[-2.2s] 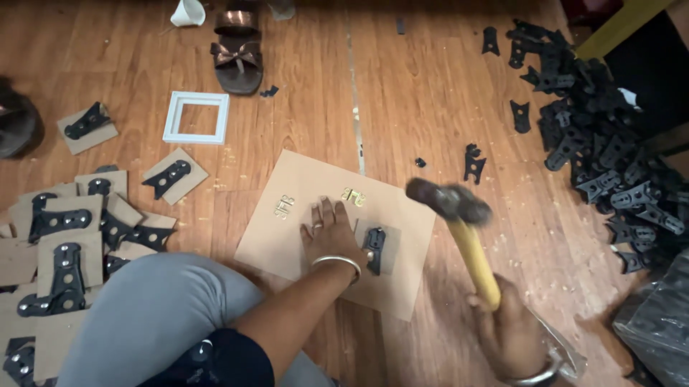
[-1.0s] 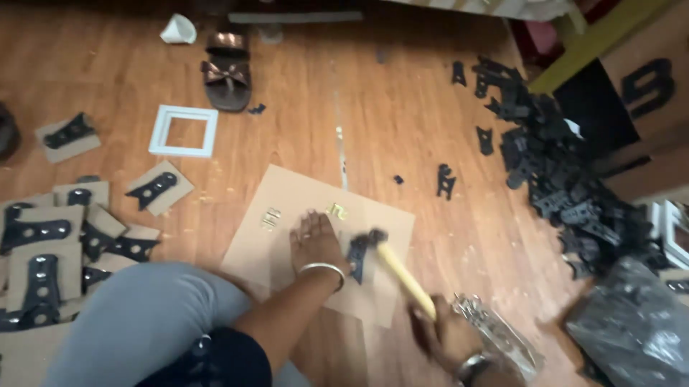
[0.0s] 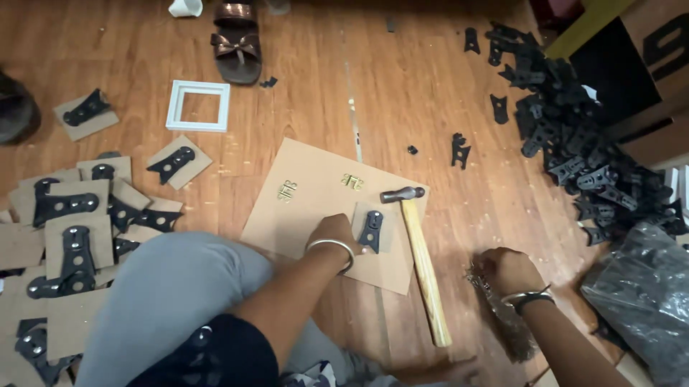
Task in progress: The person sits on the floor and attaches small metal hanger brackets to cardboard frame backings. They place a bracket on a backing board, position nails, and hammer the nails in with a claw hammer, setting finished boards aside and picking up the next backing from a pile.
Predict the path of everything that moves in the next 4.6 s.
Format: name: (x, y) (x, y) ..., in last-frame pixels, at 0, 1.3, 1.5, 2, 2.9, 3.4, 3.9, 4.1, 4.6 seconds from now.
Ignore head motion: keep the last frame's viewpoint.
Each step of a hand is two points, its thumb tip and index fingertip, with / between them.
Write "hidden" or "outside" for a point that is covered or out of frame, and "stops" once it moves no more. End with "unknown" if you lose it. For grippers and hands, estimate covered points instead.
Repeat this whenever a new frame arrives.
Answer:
hammer with wooden handle: (421, 258) (421, 258) (421, 258) (421, 258) (421, 258) (440, 239) (422, 246) (456, 227) (421, 250)
left hand: (364, 253)/(343, 235) (367, 246)/(349, 237) (359, 243)/(348, 235) (353, 239)/(349, 235) (366, 243)/(345, 231) (360, 248)/(342, 236) (362, 250)/(340, 235) (352, 242)/(339, 232) (363, 245)/(345, 233)
right hand: (483, 262)/(479, 259) (381, 227)/(380, 229) (382, 228)/(382, 231) (381, 230)/(380, 231) (388, 223)/(390, 222) (441, 284)/(443, 273) (440, 275)/(450, 267) (446, 268)/(460, 254) (440, 281)/(452, 269)

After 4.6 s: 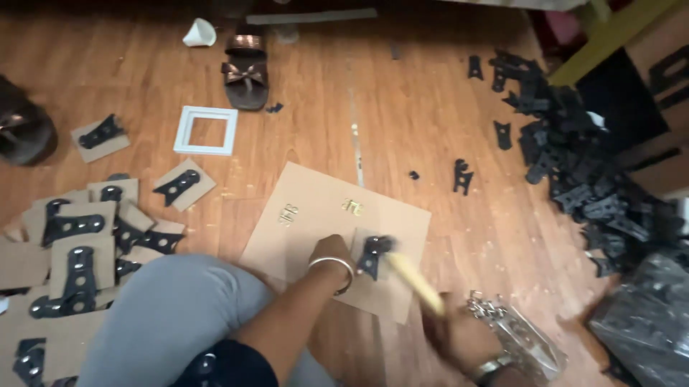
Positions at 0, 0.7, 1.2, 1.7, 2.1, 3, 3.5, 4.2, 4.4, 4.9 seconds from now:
hammer with wooden handle: (415, 279) (416, 258) (414, 253) (406, 256) (419, 260) (404, 266) (423, 266) (430, 275) stops
cardboard square with black bracket: (371, 256) (356, 246) (366, 233) (353, 248) stops
left hand: (359, 271)/(341, 258) (389, 278)/(375, 229) (366, 236)/(370, 216) (366, 273)/(332, 227) (367, 274)/(322, 223) (366, 280)/(322, 224) (365, 273)/(319, 218) (271, 235)/(278, 202) unknown
right hand: (436, 312)/(449, 299) (391, 283)/(419, 272) (389, 282)/(419, 271) (417, 287)/(425, 271) (421, 291)/(435, 270) (423, 307)/(433, 290) (431, 290)/(443, 273) (479, 267)/(487, 268) (612, 313)/(617, 318) outside

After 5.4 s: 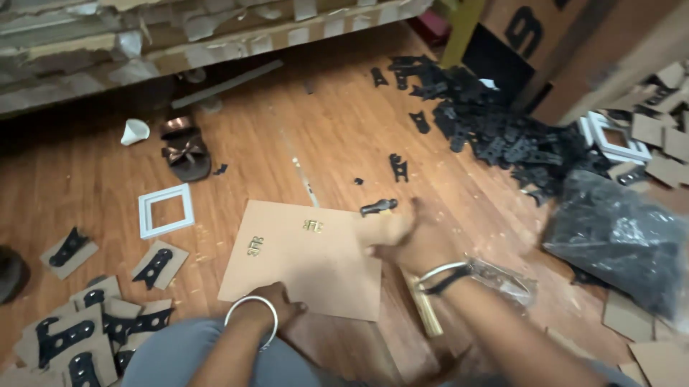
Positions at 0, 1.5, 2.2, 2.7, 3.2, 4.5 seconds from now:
large brown board with brass hangers: (308, 258) (304, 263) (329, 275) stops
small cardboard square: (382, 230) (333, 283) stops
black bracket: hidden (420, 221) (379, 247) (348, 283) stops
left hand: (302, 308)/(280, 305) (308, 264)/(251, 239) (323, 294)/(288, 253) (316, 277)/(316, 265) (328, 287)/(320, 280) (329, 287)/(322, 278)
right hand: (373, 255)/(425, 200) (437, 232)/(438, 227) (380, 254)/(388, 248) (356, 281)/(357, 266) (354, 283)/(354, 277) (356, 280)/(353, 276)

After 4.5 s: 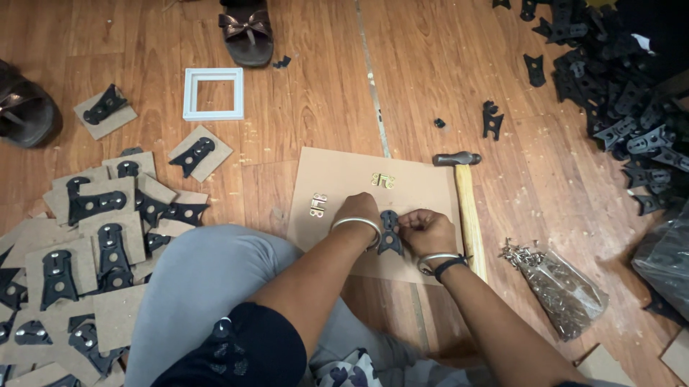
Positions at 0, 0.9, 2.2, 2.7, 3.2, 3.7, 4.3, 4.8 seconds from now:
left hand: (375, 229)/(368, 217) (383, 232)/(368, 219) (372, 224)/(367, 218) (372, 226)/(366, 218) (385, 233)/(367, 220) (387, 235)/(370, 220) (385, 231)/(369, 220) (379, 229)/(369, 219)
right hand: (402, 229)/(400, 224) (404, 231)/(399, 224) (503, 227)/(505, 226) (428, 228)/(432, 223) (401, 252)/(406, 252) (404, 233)/(413, 239) (402, 205)/(398, 205) (398, 209)/(396, 210)

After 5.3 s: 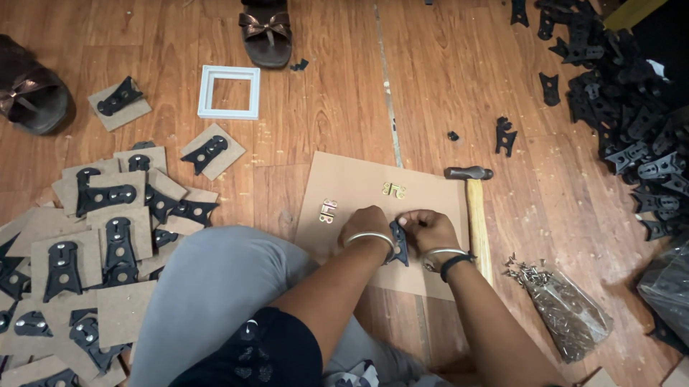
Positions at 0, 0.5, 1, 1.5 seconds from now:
left hand: (380, 229)/(375, 225) (380, 229)/(376, 227) (384, 233)/(376, 228) (387, 242)/(378, 234)
right hand: (403, 221)/(399, 221) (400, 221)/(399, 223) (459, 242)/(482, 239) (492, 278)/(498, 265)

